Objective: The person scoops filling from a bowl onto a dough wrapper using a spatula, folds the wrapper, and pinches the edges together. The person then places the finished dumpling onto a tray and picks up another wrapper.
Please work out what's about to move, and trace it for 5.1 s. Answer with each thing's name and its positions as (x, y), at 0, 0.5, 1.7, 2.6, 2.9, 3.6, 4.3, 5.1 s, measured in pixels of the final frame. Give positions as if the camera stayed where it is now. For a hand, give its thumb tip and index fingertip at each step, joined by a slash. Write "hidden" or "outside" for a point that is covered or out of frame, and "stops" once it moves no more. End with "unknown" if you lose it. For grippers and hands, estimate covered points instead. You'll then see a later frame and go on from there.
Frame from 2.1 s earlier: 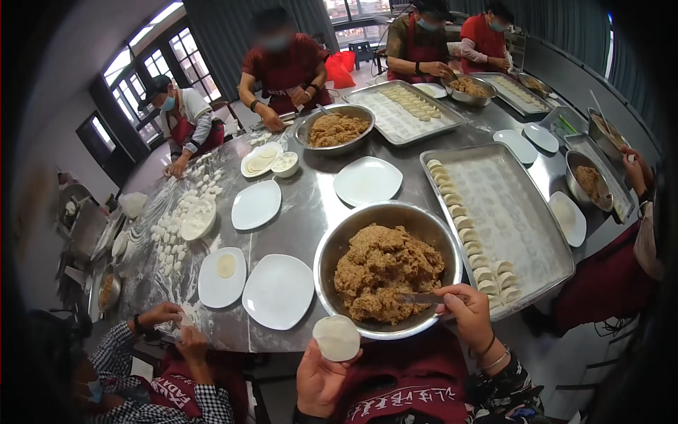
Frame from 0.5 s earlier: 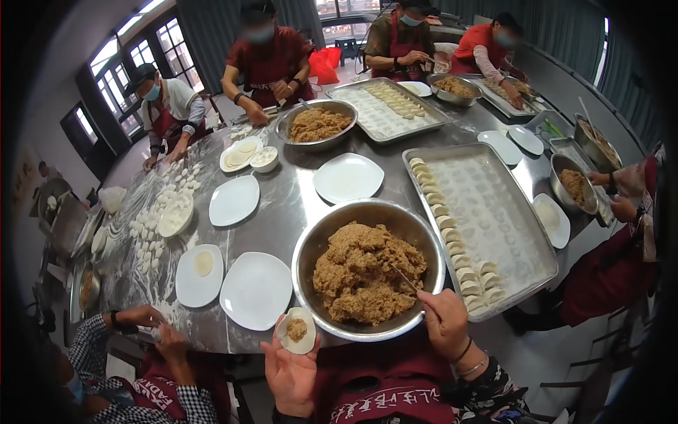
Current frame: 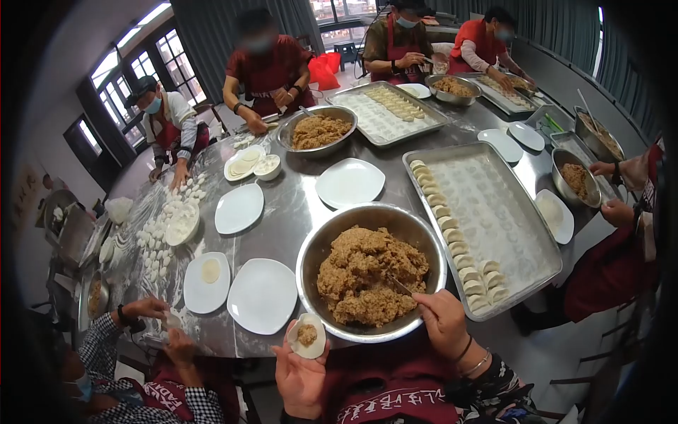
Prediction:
round dough wrapper (dumpling): (305, 334) (310, 335) (314, 339) (314, 332) (319, 332) (326, 333) (333, 337) (316, 338)
flat metal spatula: (409, 290) (415, 294) (403, 301) (413, 300) (415, 300) (358, 339) (370, 335) (420, 293)
right hand: (423, 304)/(418, 295) (434, 301)/(428, 295) (423, 305)/(415, 300) (434, 303)/(428, 299) (439, 305)/(433, 298) (395, 368)/(377, 366) (405, 327)/(396, 325) (449, 300)/(444, 296)

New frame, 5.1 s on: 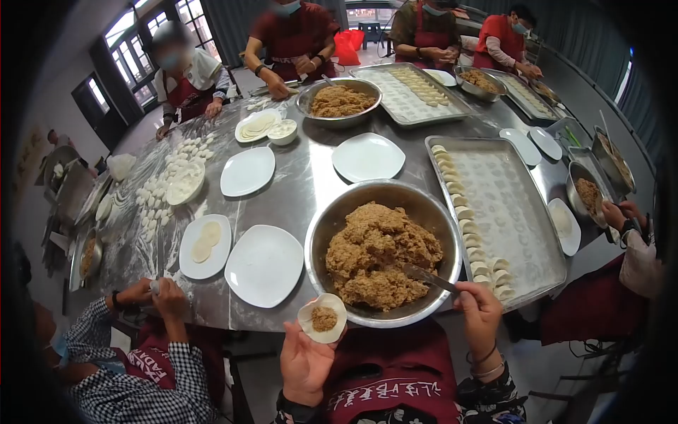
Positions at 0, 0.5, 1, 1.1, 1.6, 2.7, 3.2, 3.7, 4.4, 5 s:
round dough wrapper (dumpling): (323, 318) (319, 319) (321, 320) (322, 319) (319, 321) (336, 310) (318, 316) (325, 323) (322, 327) (317, 329)
flat metal spatula: (438, 281) (428, 296) (435, 286) (434, 285) (431, 283) (370, 312) (365, 317) (367, 327) (381, 314) (436, 266)
left hand: (281, 322)/(313, 302) (280, 323)/(310, 302) (281, 321)/(310, 303) (282, 323)/(311, 305) (282, 322)/(309, 304) (286, 313)/(326, 288) (271, 316)/(315, 293) (282, 319)/(323, 300) (289, 324)/(318, 304) (282, 323)/(313, 307)
right hand: (465, 292)/(461, 287) (444, 309)/(440, 302) (455, 288)/(447, 284) (453, 286)/(447, 282) (452, 284)/(448, 281) (410, 333)/(405, 322) (414, 337)/(407, 329) (407, 325)/(399, 324) (425, 303)/(413, 300) (468, 278)/(459, 270)

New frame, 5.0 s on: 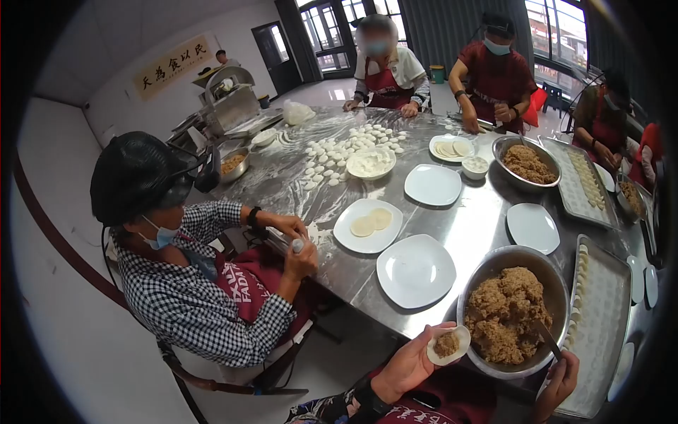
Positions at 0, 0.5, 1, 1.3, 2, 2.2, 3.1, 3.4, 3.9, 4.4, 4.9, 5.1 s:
round dough wrapper (dumpling): (448, 344) (448, 346) (446, 344) (444, 341) (456, 348) (457, 350) (466, 354) (470, 359) (477, 368) (471, 355) (481, 370) (482, 372)
flat metal spatula: (550, 341) (546, 347) (542, 373) (553, 356) (549, 353) (545, 353) (555, 348) stops
left hand: (427, 326)/(455, 326) (425, 328)/(456, 327) (422, 324)/(449, 325) (418, 321)/(444, 321) (433, 327)/(458, 329) (436, 329)/(462, 330) (445, 333)/(472, 335) unknown
right hand: (563, 361)/(561, 352) (561, 362)/(559, 353) (568, 379)/(566, 375) (574, 367)/(573, 362) (576, 356)/(570, 354) (574, 355)/(569, 352) (568, 376)/(567, 339) (556, 367)/(541, 334) (531, 374)/(536, 339) (488, 375)/(504, 362) (476, 395)/(485, 392) (479, 389)/(491, 382)

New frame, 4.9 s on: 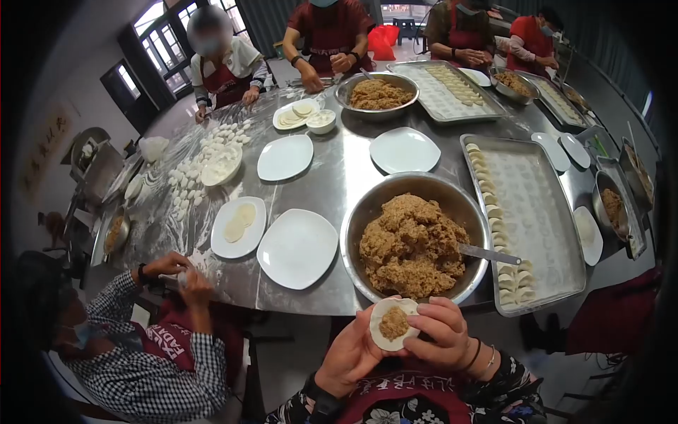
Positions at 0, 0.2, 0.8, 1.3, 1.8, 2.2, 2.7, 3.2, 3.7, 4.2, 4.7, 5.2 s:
left hand: (355, 308)/(396, 300) (376, 320)/(404, 307) (404, 336)/(404, 314) (394, 338)/(391, 308) (400, 337)/(393, 313) (400, 335)/(392, 312) (402, 335)/(394, 311) (401, 334)/(395, 310) (401, 333)/(401, 311) (400, 333)/(400, 313) (404, 339)/(409, 317) (395, 332)/(396, 307)
right hand: (406, 348)/(411, 344) (406, 341)/(412, 331) (402, 326)/(408, 320) (412, 329)/(413, 317) (409, 327)/(417, 316) (409, 327)/(418, 315) (407, 328)/(414, 316) (411, 330)/(417, 324) (413, 326)/(419, 317) (415, 327)/(417, 317) (410, 333)/(414, 327) (412, 330)/(416, 320)

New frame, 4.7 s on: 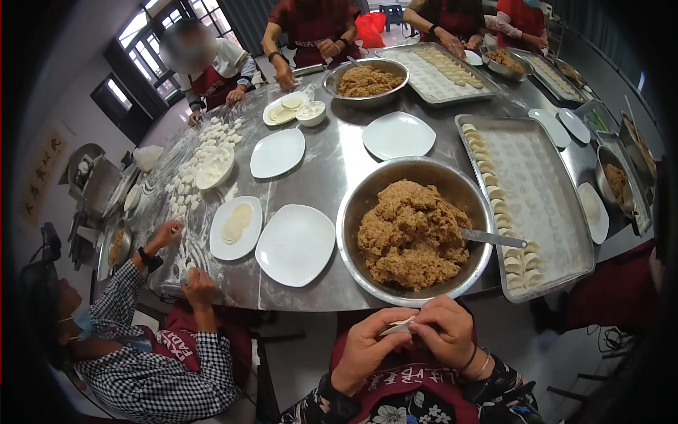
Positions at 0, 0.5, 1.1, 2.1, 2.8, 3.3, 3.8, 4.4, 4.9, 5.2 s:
left hand: (406, 333)/(411, 310) (397, 327)/(397, 300) (408, 334)/(405, 307) (408, 331)/(408, 306) (404, 327)/(407, 306) (397, 324)/(397, 300) (406, 332)/(409, 305) (403, 330)/(405, 302) (406, 334)/(392, 298) (407, 337)/(405, 315)
right hand: (413, 328)/(416, 321) (414, 324)/(417, 313) (415, 321)/(420, 311) (412, 322)/(415, 312) (410, 325)/(413, 318) (408, 323)/(412, 316) (411, 323)/(415, 314) (405, 320)/(407, 314) (400, 333)/(393, 325) (403, 335)/(398, 325)

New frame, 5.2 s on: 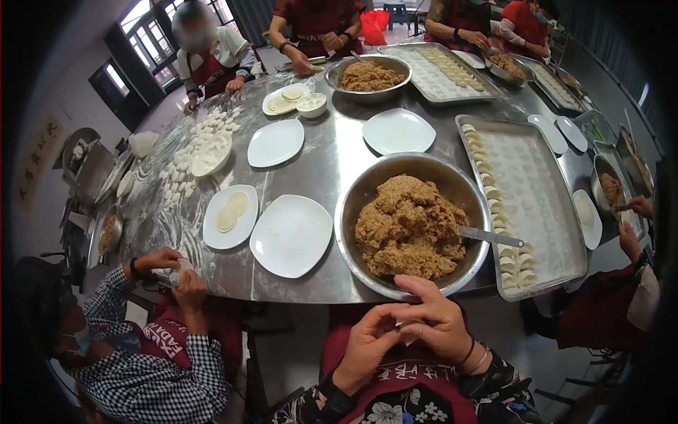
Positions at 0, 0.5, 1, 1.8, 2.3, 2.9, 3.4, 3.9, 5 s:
round dough wrapper (dumpling): (404, 324) (403, 319) (402, 318) (406, 324) (401, 325) (400, 326) (401, 327) (400, 327) (438, 320)
left hand: (405, 331)/(404, 309) (404, 330)/(394, 309) (402, 338)/(395, 304) (375, 321)/(406, 303) (374, 319)/(405, 302) (371, 314)/(409, 303) (376, 312)/(415, 308) (381, 314)/(416, 312) (396, 300)/(432, 277)
right hand: (403, 329)/(399, 318) (404, 326)/(400, 319) (403, 325)/(401, 314) (423, 319)/(408, 302) (412, 318)/(406, 303) (405, 325)/(398, 314) (402, 337)/(396, 327) (401, 343)/(398, 337) (437, 325)/(432, 300)

